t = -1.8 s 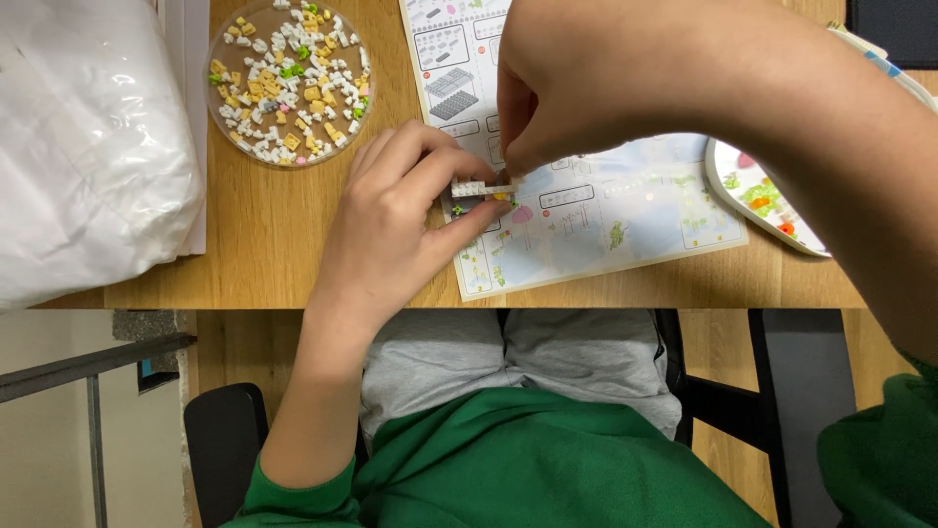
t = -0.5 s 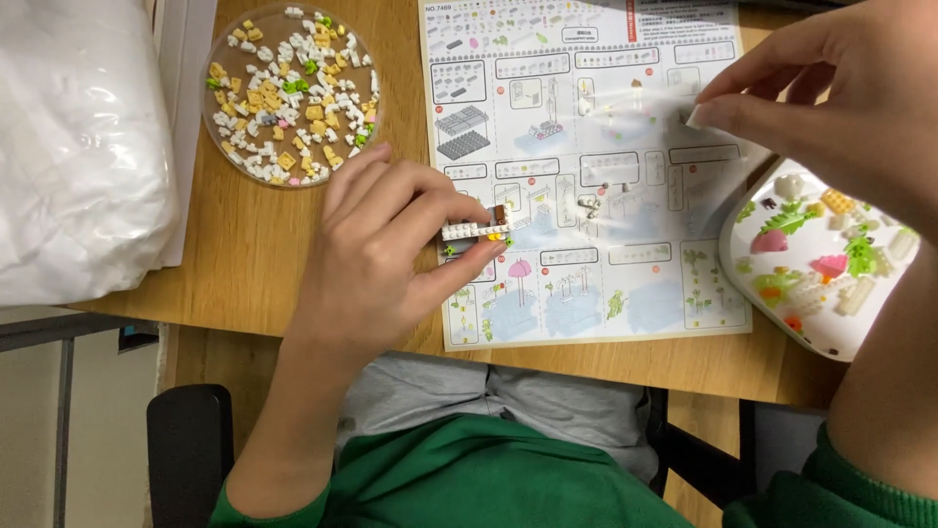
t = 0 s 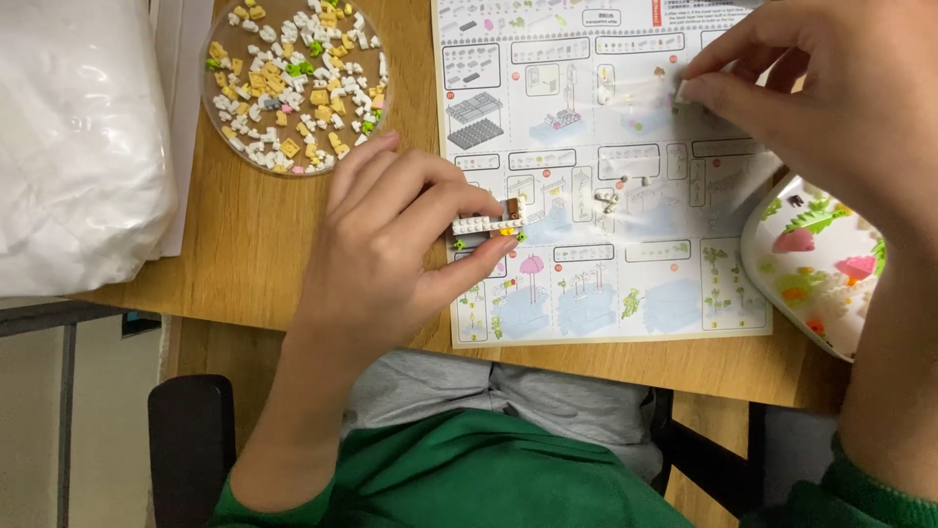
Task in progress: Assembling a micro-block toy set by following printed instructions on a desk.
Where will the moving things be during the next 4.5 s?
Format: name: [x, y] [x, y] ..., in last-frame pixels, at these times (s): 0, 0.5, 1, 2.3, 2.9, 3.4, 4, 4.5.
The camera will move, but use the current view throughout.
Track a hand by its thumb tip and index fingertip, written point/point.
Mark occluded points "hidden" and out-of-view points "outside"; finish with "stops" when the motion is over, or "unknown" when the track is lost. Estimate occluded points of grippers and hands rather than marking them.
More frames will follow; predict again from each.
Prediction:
partly built micro-block model on gray base: [487, 226] [486, 223] [487, 225] [491, 230] [488, 228] [488, 231] [487, 241] [513, 237]
small white brick: [682, 92] [675, 95] [676, 101] [679, 103] [575, 165] [523, 212] hidden hidden
left hand: [510, 236]/[490, 213] [510, 237]/[495, 189] [511, 239]/[503, 194] [514, 241]/[488, 222] [513, 247]/[496, 203] [507, 249]/[494, 210] [511, 248]/[488, 224] [507, 235]/[503, 225]
right hand: [691, 81]/[690, 80] [685, 75]/[680, 76] [683, 103]/[681, 91] [685, 107]/[687, 100] [590, 174]/[572, 159] [550, 207]/[527, 194] [577, 200]/[548, 221] [543, 187]/[553, 192]

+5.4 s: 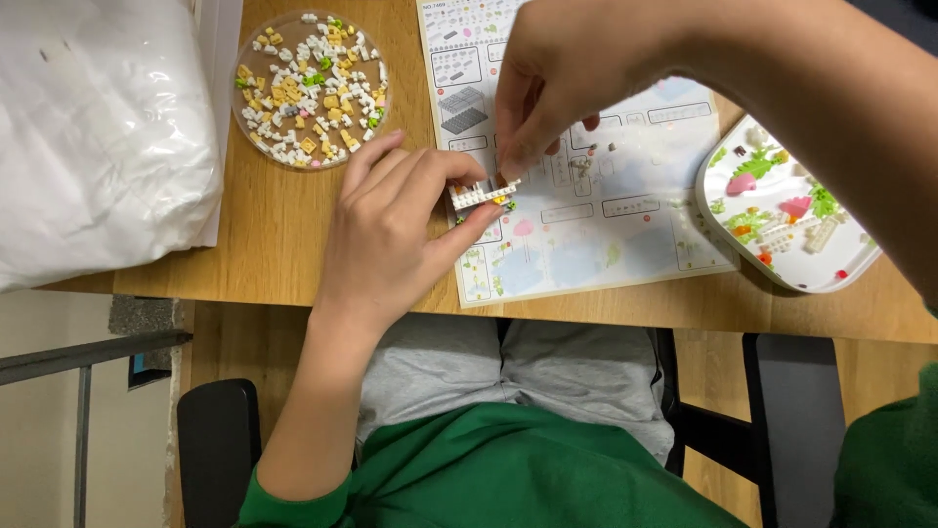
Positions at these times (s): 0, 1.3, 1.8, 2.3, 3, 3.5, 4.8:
partly built micro-block model on gray base: [484, 198] [492, 204] [473, 162] [465, 128] [502, 44] stops
left hand: [498, 207]/[477, 179] [472, 227]/[478, 196] [450, 189]/[439, 145] [438, 152]/[430, 130] [480, 56]/[488, 35] [534, 207]/[533, 197] [522, 197]/[528, 185]
right hand: [511, 174]/[513, 173] [690, 161]/[687, 176] unknown

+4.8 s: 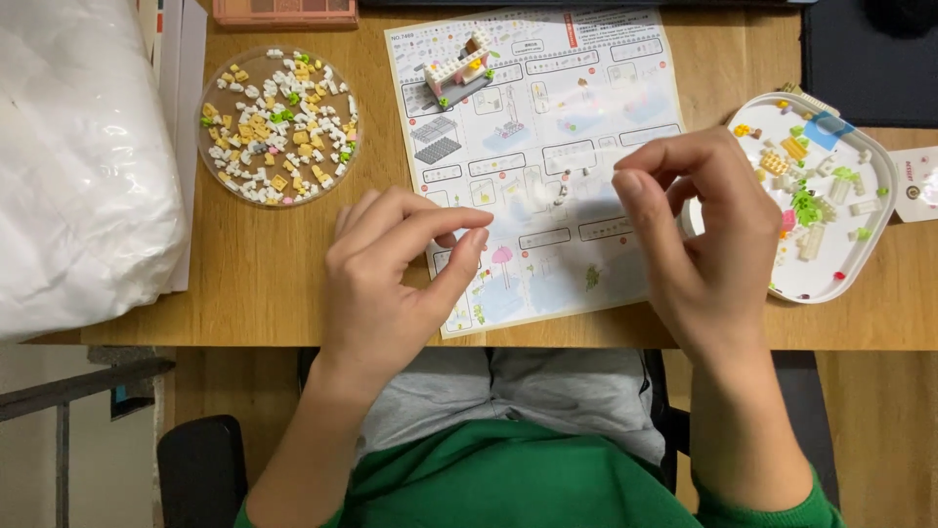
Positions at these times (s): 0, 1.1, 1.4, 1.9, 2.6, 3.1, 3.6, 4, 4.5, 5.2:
thin white micro-block piece: hidden [547, 295] [544, 286] [536, 294] [515, 170] [522, 194] [561, 247] [567, 256] [563, 263] [561, 284]
left hand: [481, 230]/[485, 219] [537, 297]/[537, 286] [539, 287]/[534, 280] [526, 298]/[530, 287] [505, 175]/[507, 174] [512, 205]/[517, 195] [542, 259]/[550, 248] [555, 271]/[554, 258] [550, 281]/[549, 268] [549, 298]/[553, 285]
right hand: [632, 164]/[631, 177] [552, 298]/[544, 290] [551, 291]/[547, 280] [542, 303]/[549, 293] [567, 206]/[569, 205] [573, 207]/[576, 208] [584, 242]/[576, 235] [597, 252]/[587, 240] [592, 257]/[591, 250] [582, 266]/[582, 278]

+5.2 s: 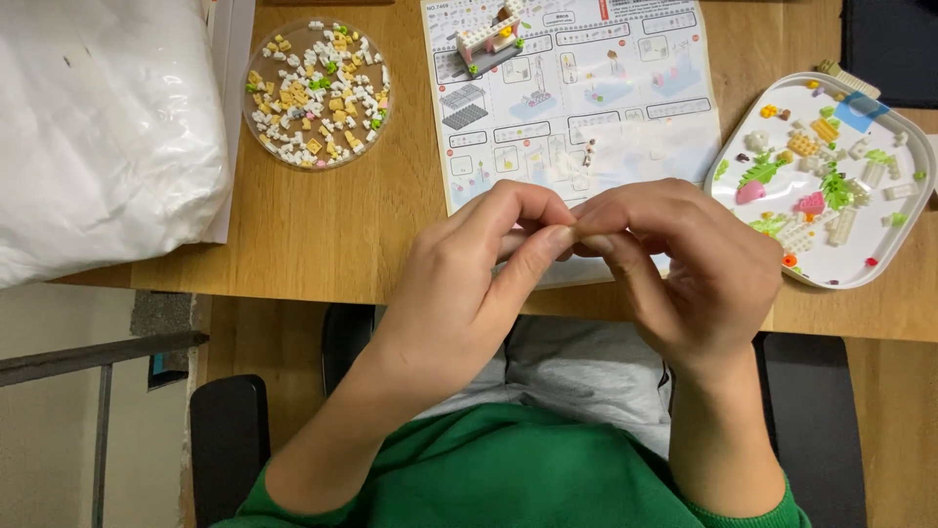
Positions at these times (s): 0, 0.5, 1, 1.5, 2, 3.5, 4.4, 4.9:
thin white micro-block piece: [573, 227] [586, 233] [588, 244] [579, 242] [516, 189] [559, 211] [553, 206] [554, 217]
left hand: [560, 237]/[565, 229] [570, 242]/[569, 226] [572, 254]/[571, 233] [561, 246]/[565, 235] [506, 179]/[504, 192] [553, 216]/[540, 203] [544, 208]/[532, 195] [546, 223]/[536, 205]
right hand: [595, 213]/[594, 224] [613, 229]/[609, 229] [615, 242]/[609, 241] [595, 243]/[596, 234] [628, 157]/[622, 148] [583, 201]/[576, 193] [579, 198]/[583, 201] [568, 212]/[577, 214]

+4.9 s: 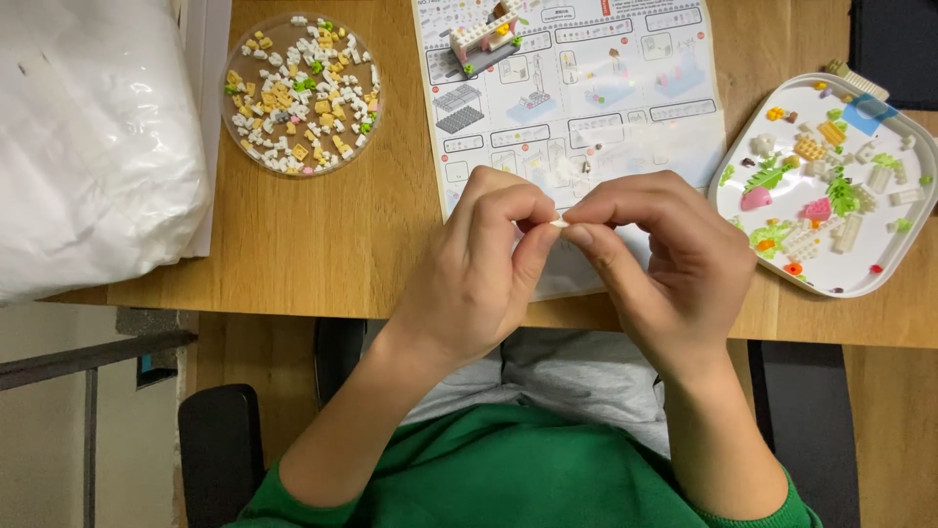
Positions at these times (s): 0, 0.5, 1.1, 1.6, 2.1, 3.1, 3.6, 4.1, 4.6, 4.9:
thin white micro-block piece: [558, 223] [548, 238] [523, 209] [544, 226] [464, 195] [462, 172] [474, 174] [468, 175] [457, 174] [499, 201]
left hand: [550, 230]/[539, 210] [543, 239]/[543, 232] [518, 213]/[517, 211] [543, 230]/[533, 217] [462, 191]/[456, 200] [466, 173]/[457, 175] [475, 178]/[471, 173] [472, 182]/[456, 177] [461, 182]/[446, 178] [512, 218]/[481, 199]
right hand: [573, 217]/[582, 219] [594, 226]/[583, 207] [602, 157]/[604, 156] [592, 223]/[592, 218] [689, 171]/[685, 177] [672, 165]/[670, 164] [816, 153]/[834, 156] unknown

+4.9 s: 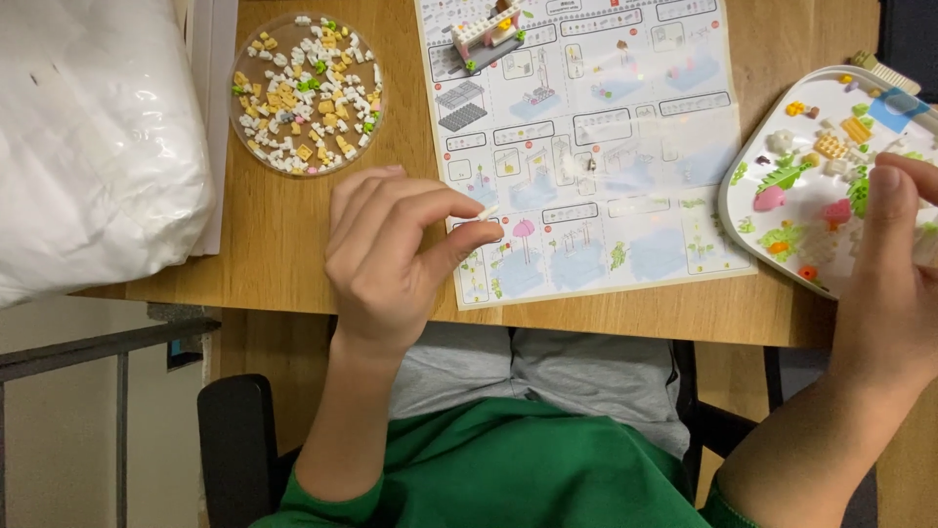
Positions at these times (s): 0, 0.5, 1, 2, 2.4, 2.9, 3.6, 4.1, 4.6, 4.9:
thin white micro-block piece: [488, 213] [507, 219] [453, 187] [456, 173] [461, 171] [488, 190] [468, 188] [491, 224] [489, 250] [428, 290]
tiny brown and white micro-block: [591, 164] [591, 164] [591, 164] [591, 164] [593, 154] [591, 156] [549, 195] [513, 227] [497, 253] hidden
left hand: [500, 231]/[470, 209] [521, 233]/[489, 218] [460, 187]/[447, 193] [452, 182]/[456, 168] [461, 179]/[460, 171] [496, 206]/[475, 201] [457, 195]/[468, 193] [479, 234]/[481, 238] [475, 255]/[477, 255] [427, 284]/[421, 287]

